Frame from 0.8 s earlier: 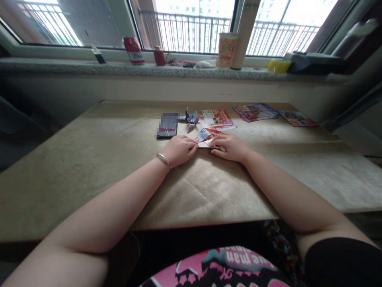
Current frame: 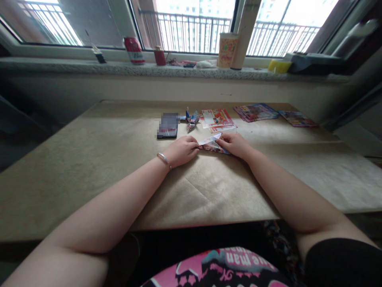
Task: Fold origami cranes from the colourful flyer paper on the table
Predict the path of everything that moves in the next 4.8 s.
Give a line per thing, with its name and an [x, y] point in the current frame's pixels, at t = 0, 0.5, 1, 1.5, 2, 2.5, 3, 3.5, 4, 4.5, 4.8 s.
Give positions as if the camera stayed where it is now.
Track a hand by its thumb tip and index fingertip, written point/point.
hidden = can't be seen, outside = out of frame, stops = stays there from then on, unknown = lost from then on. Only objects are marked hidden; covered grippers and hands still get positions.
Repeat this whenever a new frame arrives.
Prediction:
left hand: [199, 150]/[200, 150] [200, 153]/[204, 149] [202, 156]/[209, 152] [202, 156]/[209, 152] [202, 152]/[204, 154] [202, 152]/[202, 154] [202, 152]/[203, 154] [202, 153]/[201, 154] [199, 152]/[199, 155] [195, 152]/[196, 155] [195, 149]/[198, 150]
right hand: [215, 141]/[220, 146] [218, 143]/[223, 147] [223, 140]/[225, 140] [211, 145]/[211, 147] [211, 146]/[212, 146] [211, 145]/[212, 145] [211, 145]/[212, 145] [209, 146]/[212, 145] stops

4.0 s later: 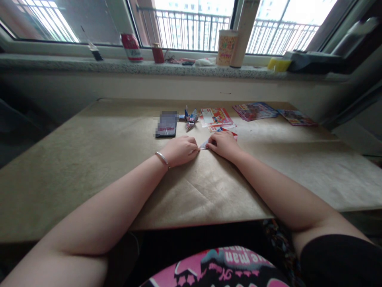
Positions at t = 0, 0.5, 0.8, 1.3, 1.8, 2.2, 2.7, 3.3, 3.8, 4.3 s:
folded colourful flyer paper: [207, 143] [206, 144] [206, 144] [206, 135] [206, 136] [206, 136] [206, 135] [210, 135] [211, 134] [208, 137]
left hand: [198, 151]/[198, 154] [194, 151]/[195, 155] [194, 148]/[196, 149] [199, 154]/[203, 153] [200, 158]/[205, 152] [201, 158]/[206, 152] [202, 157]/[206, 152] [202, 157]/[206, 152] [201, 155]/[205, 153] [198, 151]/[201, 151]
right hand: [206, 145]/[210, 146] [207, 146]/[210, 145] [206, 146]/[210, 145] [208, 145]/[208, 146] [211, 145]/[207, 146] [212, 144]/[208, 144] [213, 147]/[207, 148] [223, 138]/[219, 138] [226, 137]/[224, 134] [217, 139]/[214, 139]

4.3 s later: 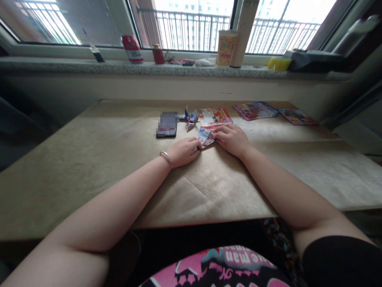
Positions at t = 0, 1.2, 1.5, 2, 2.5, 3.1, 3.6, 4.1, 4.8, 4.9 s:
folded colourful flyer paper: [208, 136] [208, 138] [212, 136] [212, 136] [205, 143] [209, 137] [209, 138] [206, 141] [206, 153] [206, 153]
left hand: [198, 151]/[201, 150] [195, 144]/[193, 145] [193, 143]/[192, 144] [192, 145]/[192, 146] [200, 150]/[197, 148] [196, 147]/[193, 148] [196, 151]/[194, 153] [198, 150]/[203, 143] [200, 158]/[205, 141] [200, 158]/[204, 140]
right hand: [217, 139]/[214, 138] [218, 140]/[217, 140] [223, 136]/[222, 136] [224, 137]/[221, 138] [211, 144]/[209, 145] [221, 139]/[219, 139] [222, 138]/[220, 138] [221, 141]/[217, 142] [220, 142]/[216, 143] [217, 142]/[213, 143]

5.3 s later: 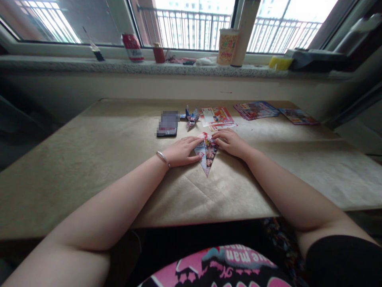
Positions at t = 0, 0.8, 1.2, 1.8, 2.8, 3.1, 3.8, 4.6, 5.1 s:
folded colourful flyer paper: [207, 152] [208, 153] [209, 153] [209, 148] [209, 148] [208, 145] [205, 142] [205, 134] [206, 137]
left hand: [202, 158]/[204, 139] [201, 158]/[204, 137] [201, 158]/[204, 134] [197, 142]/[202, 134] [198, 156]/[202, 147] [195, 149]/[197, 148] [187, 146]/[190, 145] [189, 143]/[191, 134] [191, 144]/[197, 142]
right hand: [214, 141]/[211, 141] [215, 149]/[217, 148] [214, 153]/[209, 146] [215, 146]/[212, 138] [220, 149]/[212, 143] [219, 148]/[210, 139] [222, 142]/[218, 144] [220, 138]/[222, 139] [220, 139]/[221, 138]

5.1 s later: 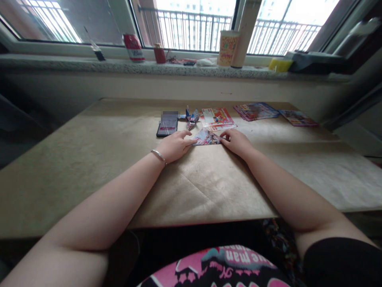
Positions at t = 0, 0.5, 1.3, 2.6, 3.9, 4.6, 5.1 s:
left hand: [191, 144]/[197, 142] [193, 146]/[197, 145] [191, 142]/[196, 143] [194, 145]/[193, 147] [191, 142]/[188, 145] [193, 143]/[193, 145] [195, 145]/[196, 145]
right hand: [220, 139]/[221, 139] [222, 139]/[220, 137] [218, 146]/[216, 147] [215, 148]/[213, 149] [212, 145]/[208, 146] stops

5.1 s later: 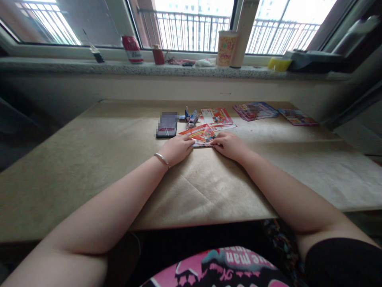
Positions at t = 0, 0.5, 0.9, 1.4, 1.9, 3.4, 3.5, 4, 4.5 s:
left hand: [194, 146]/[195, 146] [195, 146]/[196, 146] [194, 146]/[194, 145] [198, 150]/[199, 144] [203, 155]/[203, 144] [202, 155]/[203, 145] stops
right hand: [213, 145]/[210, 146] [213, 145]/[211, 146] [214, 146]/[212, 147] [214, 146]/[211, 146] [214, 146]/[211, 147] [230, 147]/[225, 149] [228, 143]/[223, 145] [214, 148]/[206, 149] [213, 149]/[205, 150]

